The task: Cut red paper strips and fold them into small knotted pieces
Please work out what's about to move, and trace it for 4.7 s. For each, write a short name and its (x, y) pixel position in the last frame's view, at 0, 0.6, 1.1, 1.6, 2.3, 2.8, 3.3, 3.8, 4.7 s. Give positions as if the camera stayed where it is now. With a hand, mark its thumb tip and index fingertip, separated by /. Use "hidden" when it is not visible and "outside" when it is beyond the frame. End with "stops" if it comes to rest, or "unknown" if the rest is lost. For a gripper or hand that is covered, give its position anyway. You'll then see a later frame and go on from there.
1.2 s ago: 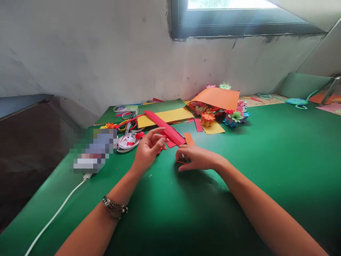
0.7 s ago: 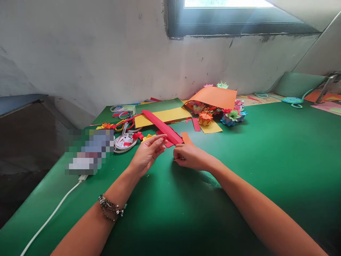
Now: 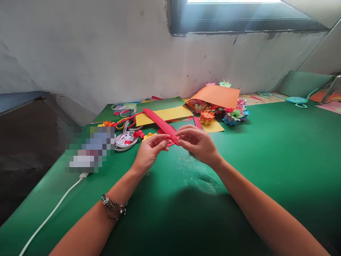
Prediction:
left hand: (173, 141)/(171, 138) (169, 141)/(170, 138) (170, 143)/(174, 139) (170, 143)/(172, 142) (172, 144)/(171, 142) (176, 147)/(176, 146) (170, 140)/(169, 139) stops
right hand: (177, 142)/(176, 137) (177, 141)/(174, 142) (175, 142)/(174, 144) (175, 141)/(174, 143) (179, 138)/(178, 137) (177, 140)/(176, 140) (180, 135)/(178, 138) (178, 140)/(171, 140) (176, 142)/(171, 144)

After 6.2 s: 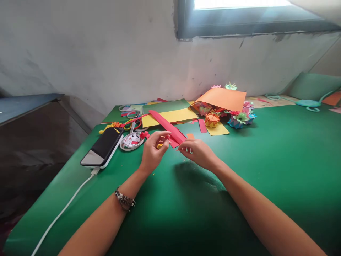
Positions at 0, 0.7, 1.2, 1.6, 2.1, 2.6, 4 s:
thin orange paper sliver: (180, 149) (182, 155) stops
metal tweezers: (132, 128) hidden hidden hidden (189, 127) (190, 122) (182, 138)
left hand: (169, 140)/(171, 135) (132, 120)/(136, 122) (132, 129)/(133, 129) unknown
right hand: (181, 150)/(178, 153) (183, 156)/(179, 156) (184, 157)/(180, 157) (184, 153)/(181, 154) (186, 131)/(182, 136) (191, 132)/(189, 134) (190, 143)/(185, 147)

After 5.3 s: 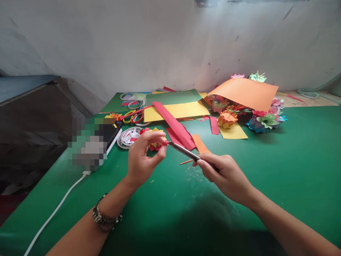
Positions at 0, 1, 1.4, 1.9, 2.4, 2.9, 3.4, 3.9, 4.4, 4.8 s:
metal tweezers: (189, 154) (192, 155) (193, 155) (189, 156) (190, 156) (189, 155) (189, 155) (198, 153) (204, 135) (187, 124)
left hand: (164, 145)/(165, 136) (165, 145)/(162, 135) (165, 145)/(163, 136) (166, 146)/(164, 137) (166, 146)/(165, 135) (167, 145)/(166, 134) (168, 146)/(164, 134) (164, 141)/(160, 131) (164, 142)/(160, 136) (167, 146)/(164, 136)
right hand: (198, 160)/(193, 168) (202, 162)/(199, 161) (202, 163)/(199, 163) (199, 165)/(198, 170) (199, 165)/(197, 166) (199, 165)/(197, 163) (198, 164)/(196, 168) (205, 161)/(202, 165) (207, 143)/(207, 155) (189, 136)/(184, 137)

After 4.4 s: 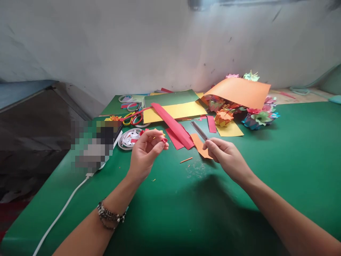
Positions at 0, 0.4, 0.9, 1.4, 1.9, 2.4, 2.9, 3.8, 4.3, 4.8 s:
small folded red paper piece: (165, 142) (166, 144) (163, 145) (155, 135) (176, 150) (181, 154) (184, 157) stops
thin orange paper sliver: (186, 160) (186, 160) (186, 160) (186, 160) (185, 157) (191, 154) (187, 158) stops
metal tweezers: (201, 133) (186, 124) (141, 118) (144, 120) stops
left hand: (164, 141)/(161, 135) (167, 144)/(164, 136) (163, 144)/(161, 135) (156, 134)/(156, 130) (177, 149)/(175, 144) (181, 155)/(180, 152) (183, 159)/(184, 156) (183, 160)/(186, 158) stops
right hand: (205, 141)/(205, 153) (187, 135)/(183, 136) (141, 117)/(145, 123) (178, 148)/(176, 148) (187, 158)/(185, 158) (194, 157)/(192, 159) (191, 160)/(189, 162) (191, 161)/(189, 164) (190, 159)/(188, 161) (188, 160)/(185, 164)

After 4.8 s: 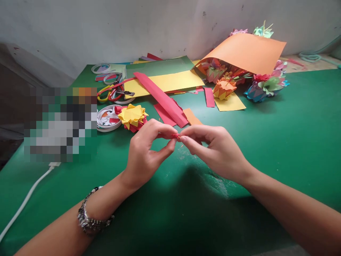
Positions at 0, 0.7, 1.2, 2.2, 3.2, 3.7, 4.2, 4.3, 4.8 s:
small folded red paper piece: (177, 137) (177, 137) (177, 138) (173, 132) (172, 130) (174, 132) (175, 134) stops
left hand: (175, 139)/(178, 137) (177, 140)/(179, 137) (175, 140)/(178, 136) (174, 133)/(176, 124) (174, 133)/(172, 130) (174, 135)/(174, 132) (174, 138)/(175, 136) stops
right hand: (181, 138)/(178, 144) (186, 136)/(185, 146) (180, 138)/(182, 147) (189, 126)/(188, 129) (187, 136)/(182, 136) (186, 136)/(182, 140) (184, 137)/(182, 143) (185, 138)/(184, 144) (180, 137)/(178, 148)

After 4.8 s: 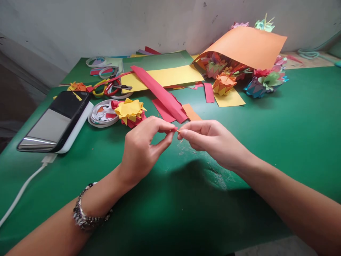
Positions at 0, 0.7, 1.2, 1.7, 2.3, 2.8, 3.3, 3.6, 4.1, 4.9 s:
left hand: (172, 132)/(177, 132) (173, 133)/(177, 134) (173, 132)/(174, 130) (176, 132)/(173, 129) (176, 130)/(177, 124) (178, 133)/(180, 125) (181, 133)/(180, 128) (181, 136)/(182, 131) (176, 135)/(184, 132) (178, 134)/(178, 127)
right hand: (180, 132)/(177, 143) (179, 133)/(179, 142) (182, 132)/(182, 136) (185, 131)/(180, 133) (185, 131)/(181, 134) (187, 130)/(183, 135) (185, 131)/(185, 139) (187, 132)/(187, 143) (178, 132)/(186, 141) (188, 131)/(180, 136)

